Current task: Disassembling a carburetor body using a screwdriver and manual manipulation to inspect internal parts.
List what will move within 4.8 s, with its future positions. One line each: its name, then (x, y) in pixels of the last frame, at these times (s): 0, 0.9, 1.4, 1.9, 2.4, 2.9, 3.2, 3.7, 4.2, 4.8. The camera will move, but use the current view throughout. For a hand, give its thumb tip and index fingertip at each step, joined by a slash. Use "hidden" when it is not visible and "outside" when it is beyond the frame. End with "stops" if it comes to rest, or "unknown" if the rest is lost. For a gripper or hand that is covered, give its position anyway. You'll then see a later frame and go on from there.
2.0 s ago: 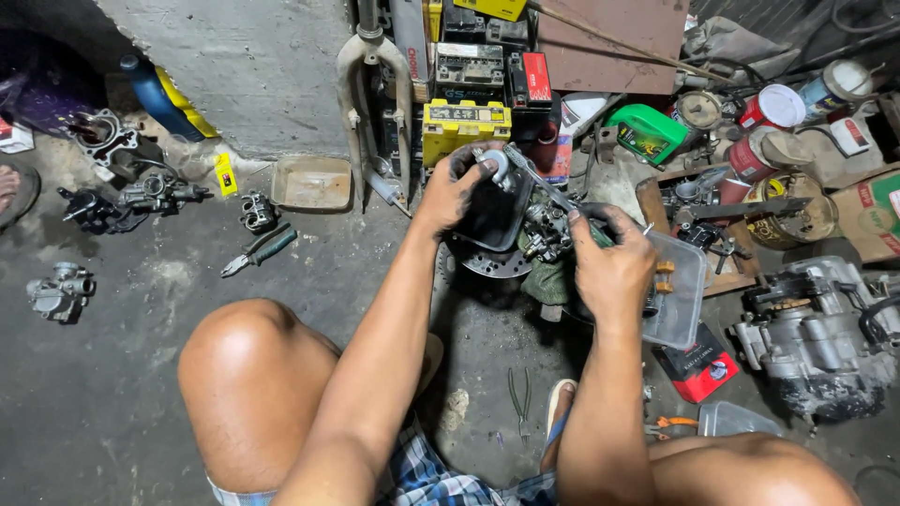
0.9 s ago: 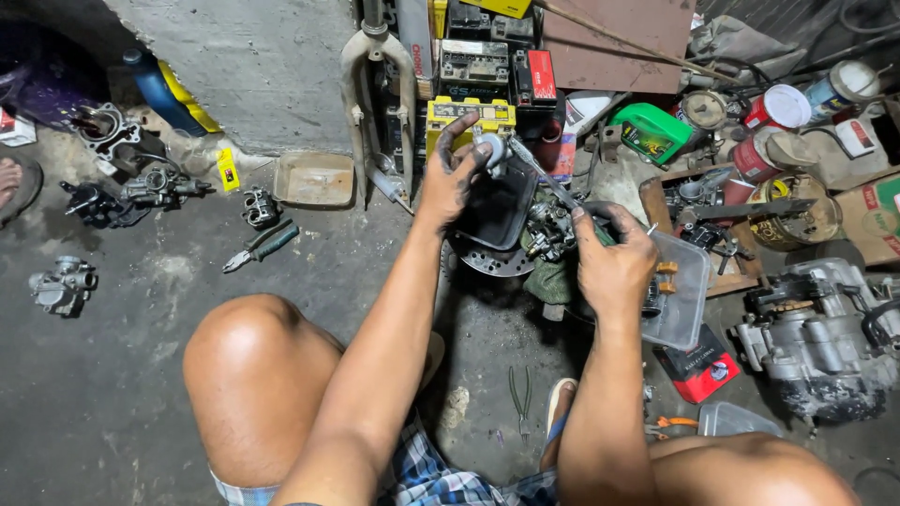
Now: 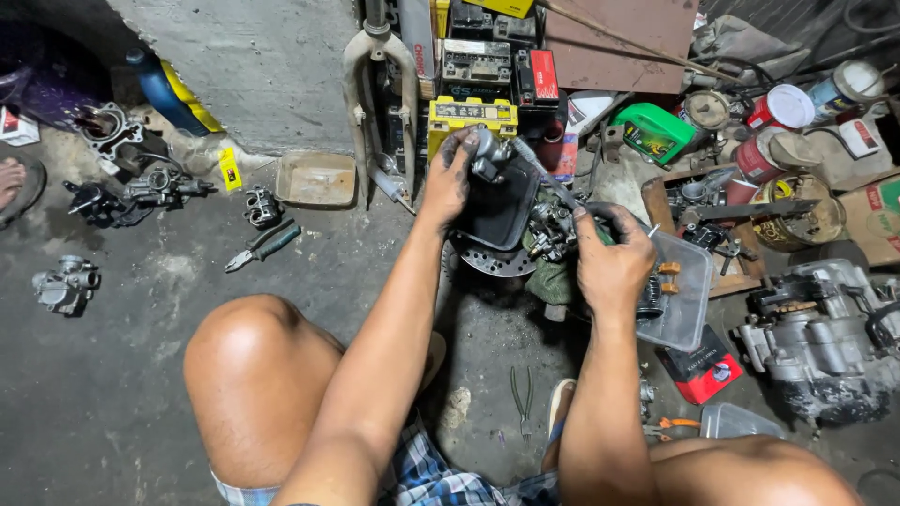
green-handled toothbrush: (561, 193) (548, 196) (542, 197) (543, 188) (545, 194) (546, 193) (548, 197) (553, 193) (556, 191) (528, 228)
left hand: (476, 136)/(480, 131) (495, 149)/(479, 131) (507, 180)/(475, 117) (503, 191)/(474, 123) (504, 197)/(490, 141) (497, 198)/(490, 146) (502, 197)/(495, 141) (501, 196)/(493, 144) (504, 197)/(497, 143) (460, 144)/(460, 136)
right hand: (583, 213)/(588, 210) (566, 219)/(571, 218) (554, 221)/(554, 219) (561, 206)/(557, 203) (556, 211)/(558, 209) (559, 209)/(565, 208) (564, 212)/(569, 213) (566, 208)/(572, 208) (569, 207)/(579, 206) (536, 240)/(540, 231)

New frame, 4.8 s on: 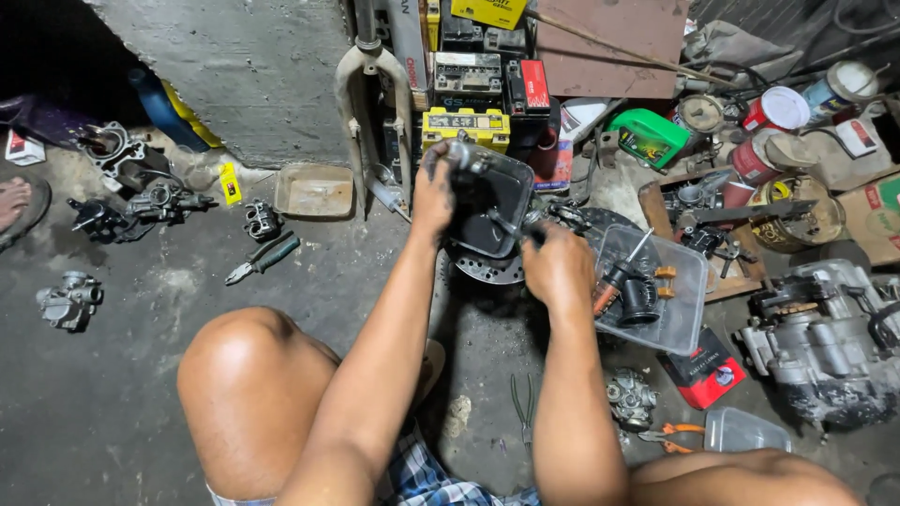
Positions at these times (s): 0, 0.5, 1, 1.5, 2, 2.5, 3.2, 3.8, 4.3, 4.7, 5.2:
green-handled toothbrush: (522, 235) (541, 191) (527, 198) (527, 203) (540, 196) (529, 197) (521, 202) (518, 232) (523, 200) (527, 205) (529, 206)
left hand: (453, 154)/(453, 146) (456, 148)/(465, 133) (452, 152)/(461, 131) (448, 148)/(456, 131) (452, 149)/(460, 132) (454, 145)/(469, 126) (453, 147)/(462, 140) (436, 136)/(460, 133) (468, 143)/(471, 126) (474, 143)/(465, 149) (461, 140)/(471, 149)
right hand: (530, 246)/(534, 237) (555, 212)/(556, 203) (547, 217)/(552, 209) (549, 228)/(556, 219) (564, 220)/(566, 211) (551, 222)/(551, 210) (546, 224)/(547, 211) (528, 246)/(533, 236) (536, 221)/(538, 209) (542, 234)/(546, 216) (547, 232)/(548, 216)

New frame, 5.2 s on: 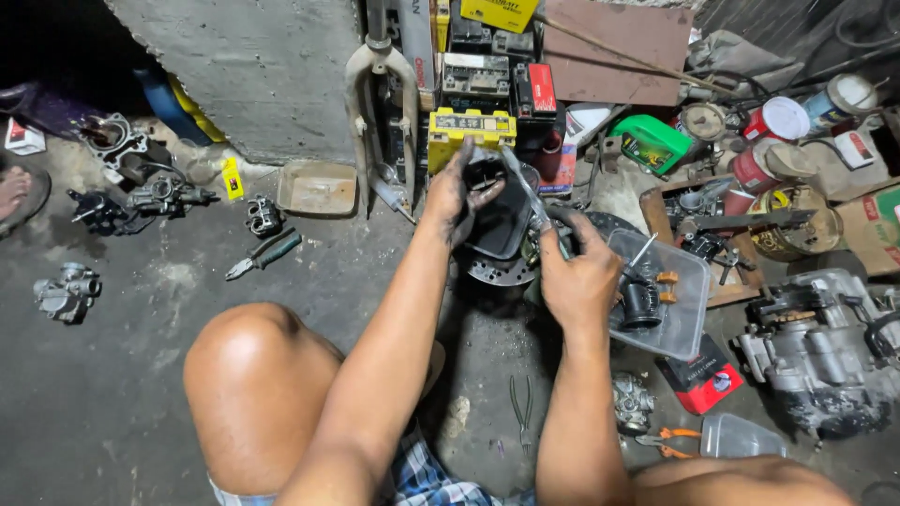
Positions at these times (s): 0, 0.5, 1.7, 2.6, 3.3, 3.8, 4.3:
metal carburetor float bowl: (482, 170) (489, 174) (496, 193) stops
green-handled toothbrush: (536, 205) (532, 210) (543, 223) (549, 223) (547, 227) stops
left hand: (469, 138)/(478, 147) (477, 122)/(477, 148) (482, 174)/(488, 159) (483, 184)/(485, 160) (479, 178)/(488, 158) (477, 182)/(488, 166) (474, 187)/(478, 171)
right hand: (553, 232)/(554, 216) (540, 226)/(547, 217) (550, 235)/(558, 223) (564, 244)/(570, 229) (563, 245)/(562, 233) (564, 246)/(567, 234) (556, 249)/(560, 235)

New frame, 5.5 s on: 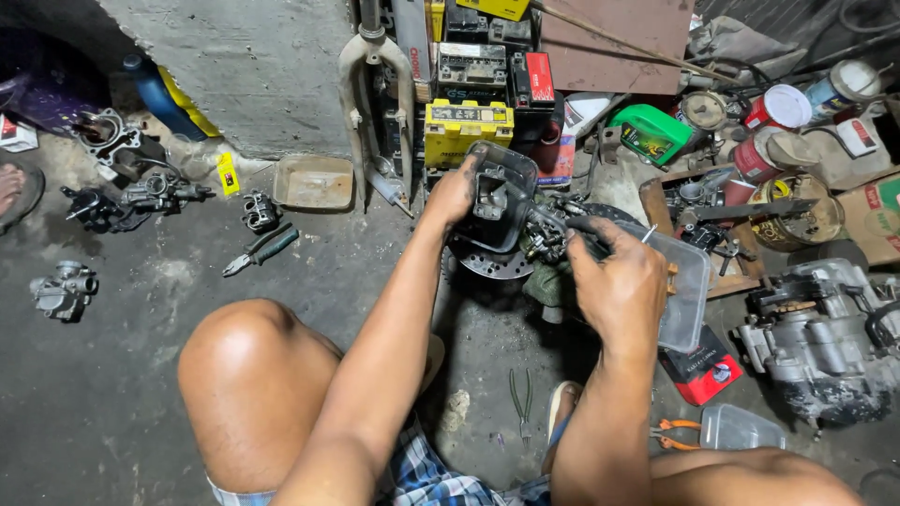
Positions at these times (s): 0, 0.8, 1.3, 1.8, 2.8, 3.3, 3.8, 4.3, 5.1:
metal carburetor float bowl: (489, 194) (482, 174) (486, 180) (490, 182) (481, 163) (479, 160) (492, 173) (484, 168) (485, 161)
green-handled toothbrush: (564, 229) (524, 244) (543, 215) (546, 223) (525, 243) (527, 249) (545, 212) (547, 212) (539, 225)
left hand: (469, 179)/(479, 156) (485, 164)/(476, 163) (473, 156)/(476, 172) (475, 163)/(475, 180) (474, 150)/(472, 151) (455, 152)/(471, 158) (482, 151)/(482, 158) (464, 146)/(470, 147) (466, 139)/(473, 140)
right hand: (574, 243)/(584, 229) (531, 257)/(543, 242) (560, 238)/(560, 221) (563, 242)/(565, 230) (536, 255)/(539, 246) (540, 261)/(542, 251) (562, 233)/(566, 220) (571, 236)/(566, 224) (553, 244)/(554, 232)

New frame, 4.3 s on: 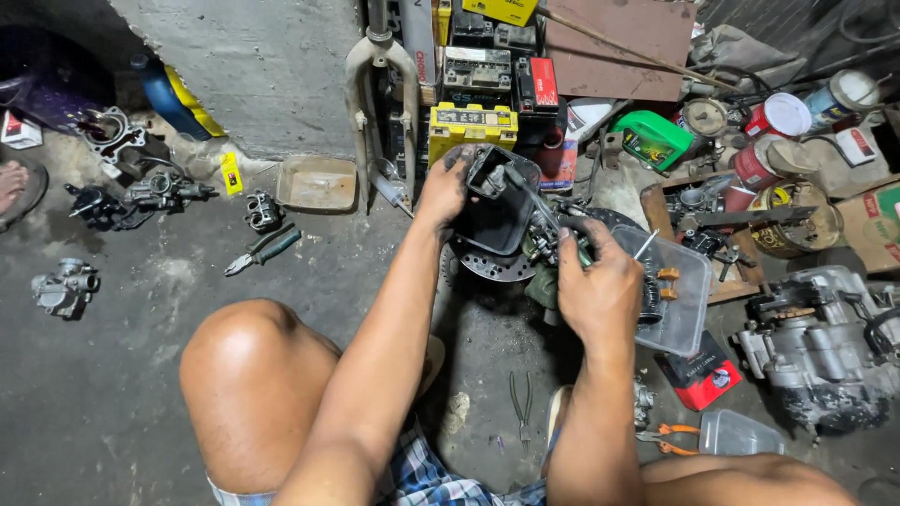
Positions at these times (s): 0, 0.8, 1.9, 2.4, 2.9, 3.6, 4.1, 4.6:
left hand: (467, 150)/(473, 151) (470, 143)/(477, 144) (465, 147)/(472, 155) (463, 140)/(471, 151) (467, 141)/(475, 155) (468, 142)/(475, 152) (468, 140)/(475, 144) (489, 145)/(493, 152)
right hand: (574, 241)/(568, 228) (556, 248)/(557, 236) (566, 242)/(567, 229) (565, 244)/(565, 231) (567, 234)/(565, 222) (564, 237)/(561, 224) (577, 239)/(575, 224) (566, 221)/(572, 211)

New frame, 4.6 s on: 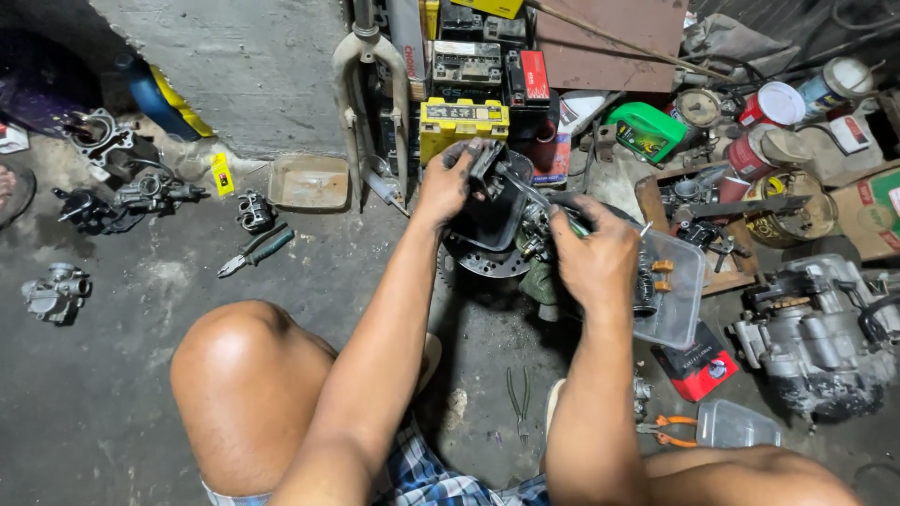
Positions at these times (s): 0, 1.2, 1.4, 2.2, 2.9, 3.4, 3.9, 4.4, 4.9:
metal carburetor float bowl: (487, 167) (484, 164) (481, 164) (481, 167) (480, 166) (490, 177) (486, 176) (486, 190) (484, 196)
green-handled toothbrush: (547, 204) (553, 204) (552, 205) (546, 210) (546, 220) (555, 231) (555, 225) (552, 229) (535, 237)
left hand: (482, 141)/(487, 148) (474, 140)/(479, 142) (475, 139)/(479, 143) (466, 143)/(477, 142) (464, 140)/(477, 135) (484, 163)/(485, 157) (500, 180)/(484, 165) (484, 206)/(498, 189) (492, 213)/(495, 186)
right hand: (560, 216)/(566, 205) (570, 219)/(573, 206) (570, 224)/(572, 211) (565, 227)/(566, 217) (563, 231)/(564, 221) (556, 242)/(555, 231) (557, 233)/(561, 231) (555, 237)/(557, 236) (535, 248)/(544, 240)

